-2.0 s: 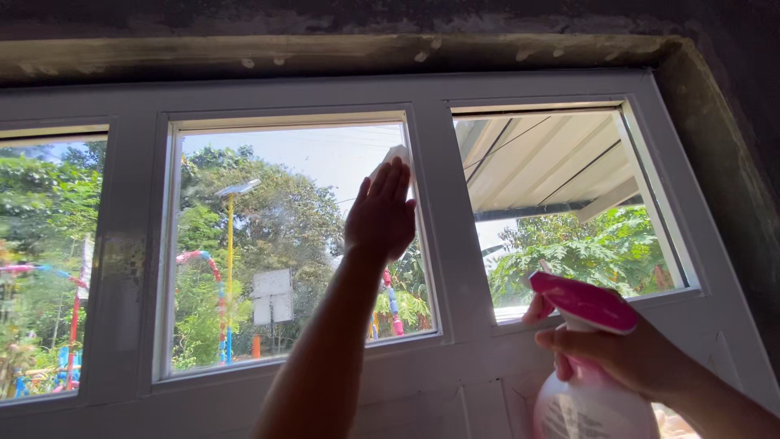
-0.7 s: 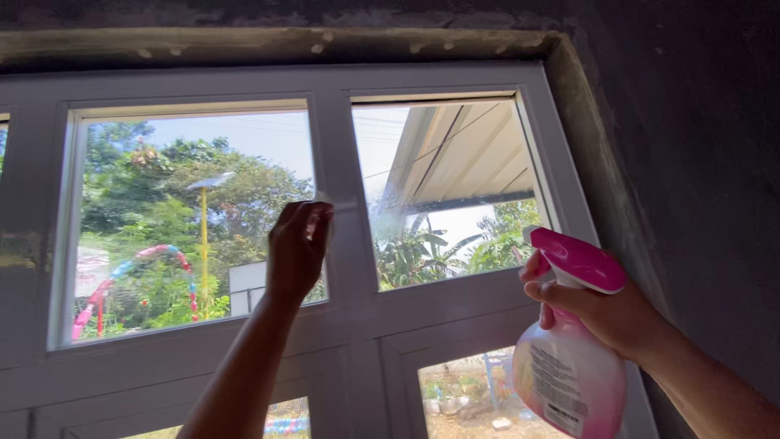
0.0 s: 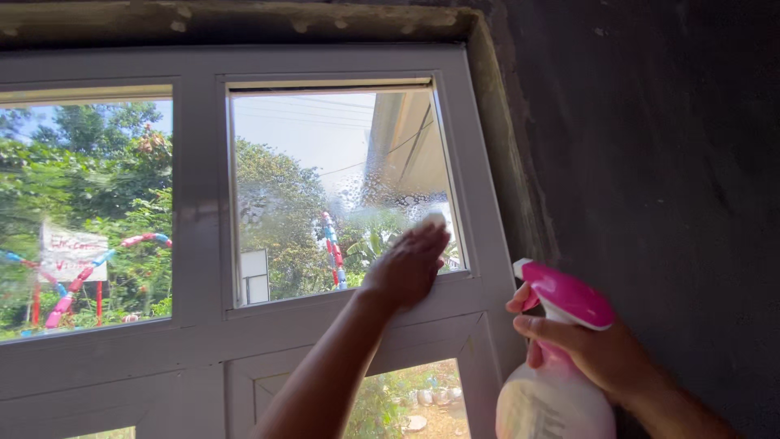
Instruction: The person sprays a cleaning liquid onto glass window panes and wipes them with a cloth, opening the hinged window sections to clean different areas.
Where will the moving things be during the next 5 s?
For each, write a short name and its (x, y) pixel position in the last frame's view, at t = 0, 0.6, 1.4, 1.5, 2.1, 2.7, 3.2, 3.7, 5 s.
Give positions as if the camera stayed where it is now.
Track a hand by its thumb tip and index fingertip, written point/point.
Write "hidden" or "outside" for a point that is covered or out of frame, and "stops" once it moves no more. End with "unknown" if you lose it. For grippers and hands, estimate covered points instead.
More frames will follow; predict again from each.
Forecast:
pink and white spray bottle: (557, 372) (547, 351) (552, 358) (554, 363) (526, 428) outside hidden hidden hidden
white wiping cloth: (436, 221) (251, 105) (413, 150) (339, 149) (358, 261) (373, 345) outside outside hidden
left hand: (439, 254)/(443, 229) (311, 123)/(261, 89) (427, 184)/(424, 150) (360, 193)/(348, 160) (365, 277)/(368, 263) (367, 340)/(376, 333) (588, 438)/(599, 419) outside unknown
right hand: (525, 326)/(521, 307) (521, 338)/(499, 293) (525, 334)/(507, 322) (523, 334)/(508, 325) (493, 409)/(475, 349) outside outside unknown

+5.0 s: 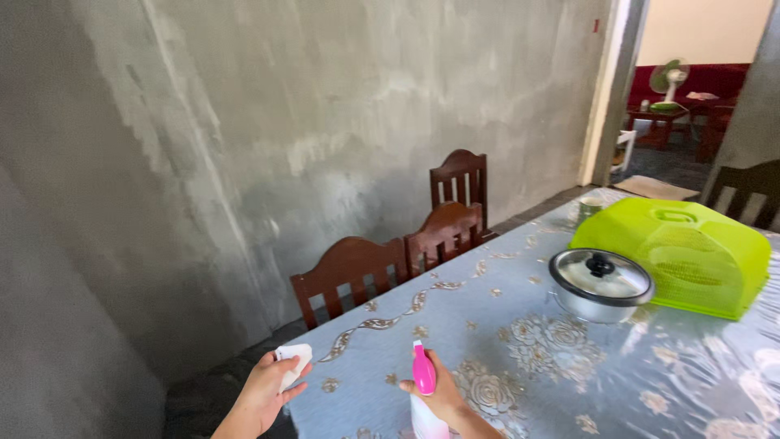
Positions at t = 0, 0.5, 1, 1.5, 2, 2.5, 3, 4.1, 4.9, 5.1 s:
pink and white spray bottle: (427, 400) (420, 400) (440, 412) hidden hidden hidden hidden hidden hidden hidden
white wiping cloth: (292, 362) (318, 361) (243, 333) outside hidden hidden hidden hidden hidden hidden
left hand: (297, 358)/(298, 353) (322, 360)/(318, 355) (241, 337)/(240, 333) outside unknown
right hand: (402, 386)/(418, 355) (428, 405)/(421, 343) (338, 322)/(330, 287) outside unknown

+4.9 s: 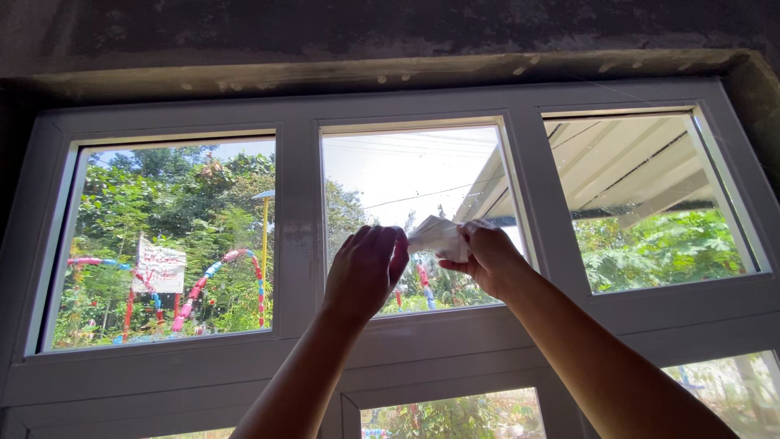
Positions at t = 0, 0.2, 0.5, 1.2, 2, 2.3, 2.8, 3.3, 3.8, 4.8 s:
white wiping cloth: (439, 238) (448, 236) (459, 224) (475, 170) (341, 175) (457, 177) (350, 149) (489, 158) (391, 256) (358, 281)
left hand: (406, 249)/(401, 246) (409, 273)/(404, 262) (352, 263)/(342, 242) (328, 258)/(318, 224) (328, 264)/(317, 231) (328, 265)/(316, 236) (327, 261)/(312, 218) (323, 260)/(306, 220) (326, 264)/(315, 227) (338, 274)/(326, 243)
right hand: (462, 229)/(448, 235) (481, 224)/(473, 228) (449, 245)/(451, 235) (443, 203)/(465, 160) (336, 227)/(328, 185) (444, 219)/(455, 168) (345, 188)/(346, 152) (458, 193)/(475, 152) (398, 295)/(392, 248) (349, 338)/(347, 306)

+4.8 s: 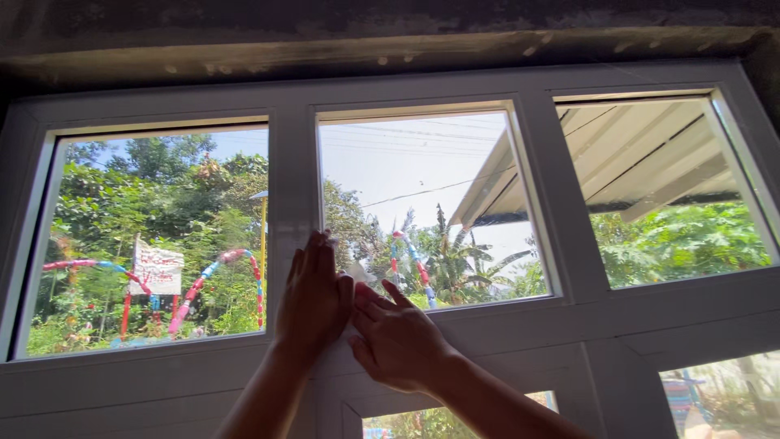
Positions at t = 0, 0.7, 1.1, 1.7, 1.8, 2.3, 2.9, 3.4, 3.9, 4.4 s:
white wiping cloth: (362, 282) (530, 284) (448, 293) (392, 289) (366, 288) (261, 290) (95, 282) (202, 164) (203, 160) (163, 144)
left hand: (342, 275)/(329, 242) (423, 314)/(411, 284) (388, 320)/(363, 302) (244, 321)/(231, 296) (232, 325)/(221, 300) (129, 342)/(122, 309) (34, 328)/(29, 299) (69, 311)/(57, 275) (76, 314)/(61, 279) (75, 315)/(65, 283)
right hand: (354, 341)/(351, 307) (494, 308)/(516, 295) (421, 323)/(435, 315) (372, 297)/(373, 299) (359, 299)/(361, 293) (208, 354)/(232, 298) (106, 320)/(63, 307) (170, 204)/(188, 160) (161, 202)/(188, 155) (136, 186)/(153, 145)

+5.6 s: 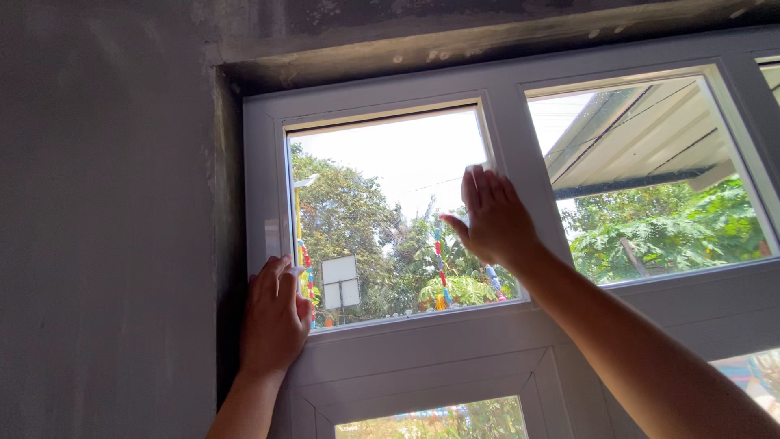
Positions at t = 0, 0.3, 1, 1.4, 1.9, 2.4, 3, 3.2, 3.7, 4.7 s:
white wiping cloth: (483, 174) (408, 259) (335, 312) outside hidden hidden hidden hidden hidden hidden
left hand: (303, 297)/(295, 268) (303, 302)/(298, 276) outside/(244, 423) outside unknown
right hand: (446, 216)/(468, 168) (385, 310)/(389, 263) (331, 320)/(318, 310) outside outside unknown

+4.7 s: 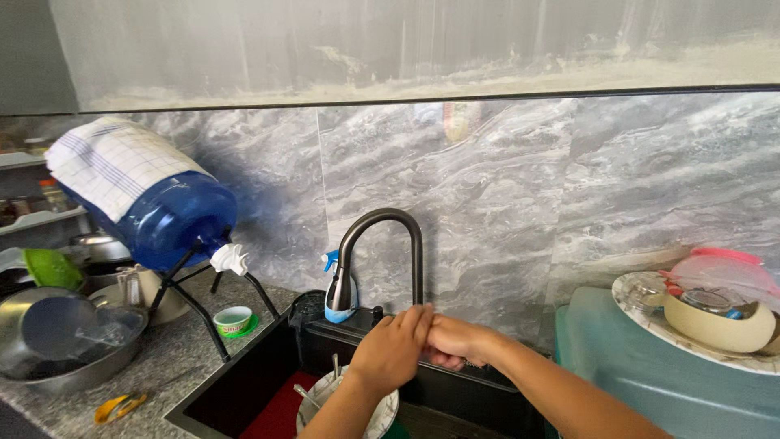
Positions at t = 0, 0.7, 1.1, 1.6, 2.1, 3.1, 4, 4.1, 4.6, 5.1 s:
white wiping cloth: hidden hidden hidden (479, 353) outside hidden outside outside outside outside
left hand: (415, 344)/(426, 305) (410, 363)/(409, 374) (421, 379)/(418, 395) (478, 359)/(476, 353) (779, 397)/(775, 403) unknown
right hand: (421, 334)/(423, 348) (415, 373)/(425, 374) (423, 395)/(432, 390) (480, 374)/(475, 355) outside unknown

